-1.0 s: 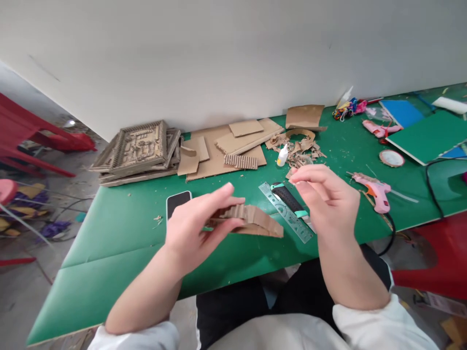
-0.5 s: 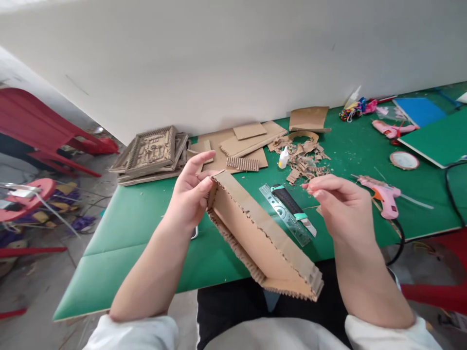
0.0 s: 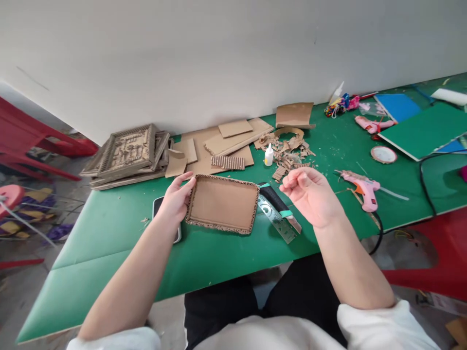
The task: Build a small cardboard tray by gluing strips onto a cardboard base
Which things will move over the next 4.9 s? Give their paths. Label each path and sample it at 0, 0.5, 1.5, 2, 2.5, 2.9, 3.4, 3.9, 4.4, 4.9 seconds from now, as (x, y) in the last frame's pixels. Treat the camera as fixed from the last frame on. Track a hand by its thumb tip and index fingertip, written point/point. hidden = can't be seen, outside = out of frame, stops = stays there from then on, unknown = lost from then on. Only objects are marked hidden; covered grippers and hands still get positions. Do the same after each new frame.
shallow plain cardboard tray: (223, 204) (226, 208) (211, 208) stops
left hand: (198, 178)/(193, 173) (200, 189)/(192, 183) (200, 191)/(190, 180) (238, 202)/(239, 193) (249, 194)/(251, 193) (246, 196)/(247, 198) (248, 195)/(249, 196) (247, 196)/(250, 199) (248, 198)/(251, 201) (251, 202)/(255, 201)
right hand: (300, 175)/(296, 178) (298, 186)/(300, 188) (276, 188)/(276, 182) (279, 186)/(266, 185) (270, 198)/(252, 191) (265, 200)/(252, 190) (269, 198)/(254, 191) (265, 204)/(251, 192) (276, 193)/(254, 193) (276, 193)/(256, 191)

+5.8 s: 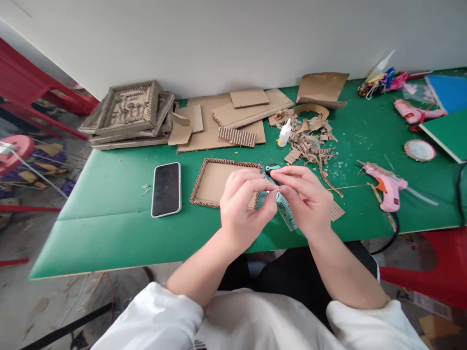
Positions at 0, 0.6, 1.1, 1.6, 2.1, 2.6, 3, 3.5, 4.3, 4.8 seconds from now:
left hand: (271, 187)/(276, 193) (271, 188)/(276, 187) (290, 196)/(293, 195) (285, 195)/(289, 202) (284, 197)/(292, 199) (277, 196)/(278, 200) (271, 195)/(275, 202) (274, 197)/(281, 194) (273, 193)/(278, 199) (275, 194)/(281, 191)
right hand: (279, 187)/(272, 171) (312, 191)/(294, 182) (296, 197)/(285, 182) (293, 199)/(283, 182) (286, 199)/(281, 182) (276, 196)/(277, 178) (276, 193)/(275, 177) (277, 191)/(276, 179) stops

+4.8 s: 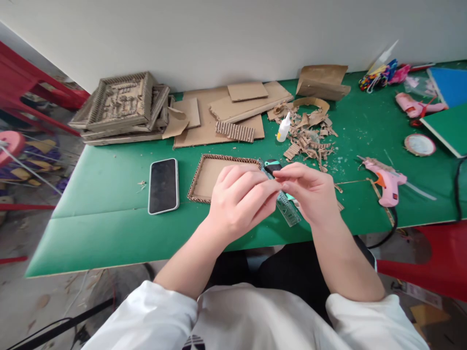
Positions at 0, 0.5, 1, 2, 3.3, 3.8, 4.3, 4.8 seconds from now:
shallow plain cardboard tray: (217, 178) (217, 178) (217, 178) (217, 178) (226, 188) (228, 188) (231, 189) (232, 189)
clear green plastic ruler: (284, 203) (284, 203) (284, 203) (284, 203) (284, 203) (269, 189) (270, 186) (261, 159)
left hand: (274, 190)/(280, 187) (272, 188)/(276, 192) (267, 177)/(268, 178) (242, 228)/(272, 216) (221, 166)/(223, 154) (202, 175)/(204, 165) (205, 188)/(196, 168) (206, 170)/(201, 152)
right hand: (275, 185)/(275, 174) (275, 185)/(275, 175) (279, 184)/(273, 170) (311, 156)/(303, 158) (258, 194)/(253, 182) (273, 194)/(269, 184) (271, 191)/(268, 194) (235, 154)/(230, 151)

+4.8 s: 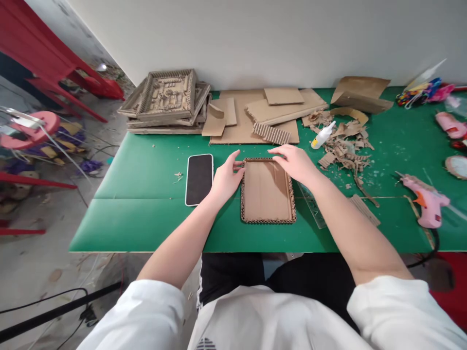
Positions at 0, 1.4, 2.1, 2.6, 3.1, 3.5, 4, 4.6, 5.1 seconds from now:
shallow plain cardboard tray: (267, 191) (265, 194) (265, 194) (260, 189) (264, 159) (274, 189) (273, 191) (275, 157) (275, 205)
left hand: (242, 169)/(239, 151) (246, 164)/(245, 149) (240, 157)/(239, 149) (244, 155)/(245, 150) (237, 159)/(238, 150) (242, 194)/(253, 187) (242, 193)/(252, 190) (289, 210)/(294, 186) (233, 193)/(231, 164)
right hand: (274, 157)/(268, 153) (254, 159)/(250, 159) (254, 159)/(251, 160) (261, 153)/(258, 152) (295, 130)/(287, 114) (307, 187)/(302, 167) (306, 180)/(296, 177) (300, 181)/(293, 166) (303, 196)/(293, 182)

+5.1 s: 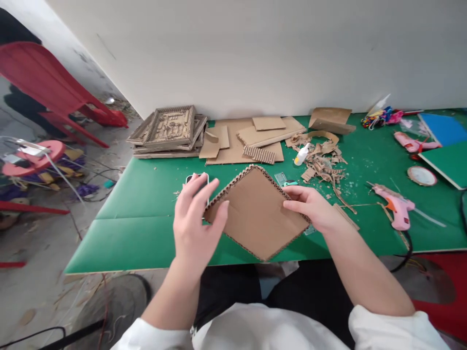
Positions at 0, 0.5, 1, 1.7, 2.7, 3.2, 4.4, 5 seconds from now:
shallow plain cardboard tray: (257, 212) (259, 213) (262, 209) (256, 195) (255, 188) (251, 192) (256, 197) (256, 197)
clear green plastic ruler: (282, 180) (282, 180) (282, 180) (282, 180) (293, 200) (288, 191) (300, 197) (300, 197)
black and teal utility knife: hidden hidden hidden hidden (299, 199) (305, 198) (311, 195) (311, 195)
left hand: (223, 204)/(220, 181) (223, 201)/(222, 188) (231, 195)/(225, 176) (230, 200)/(220, 175) (284, 219)/(276, 207) (255, 222)/(260, 218) (245, 145)/(243, 141) (253, 162)/(253, 153)
right hand: (280, 204)/(274, 194) (285, 200)/(275, 180) (286, 200)/(279, 179) (286, 202)/(273, 185) (296, 207)/(296, 192) (305, 205)/(302, 191) unknown

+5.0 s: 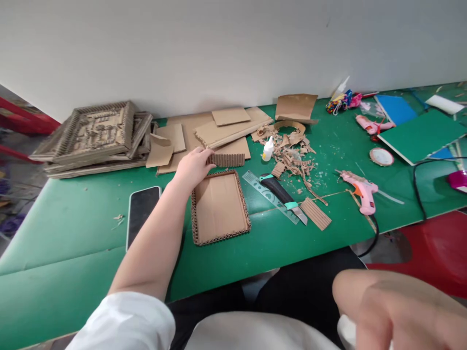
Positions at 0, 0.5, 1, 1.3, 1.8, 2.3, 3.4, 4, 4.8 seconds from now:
shallow plain cardboard tray: (220, 207) (220, 207) (220, 207) (220, 207) (220, 207) (220, 207) (220, 206) (195, 207) (195, 199)
ridged corrugated cardboard strip: (226, 160) (217, 171) (214, 173) (212, 173) (218, 173) (220, 173) (205, 161) (206, 167) (248, 215)
left hand: (214, 164)/(214, 154) (200, 172)/(203, 171) (195, 176)/(198, 174) (193, 175)/(195, 174) (198, 174)/(201, 173) (201, 174)/(204, 173) (199, 161)/(197, 155) (205, 162)/(203, 151) (249, 202)/(241, 195)

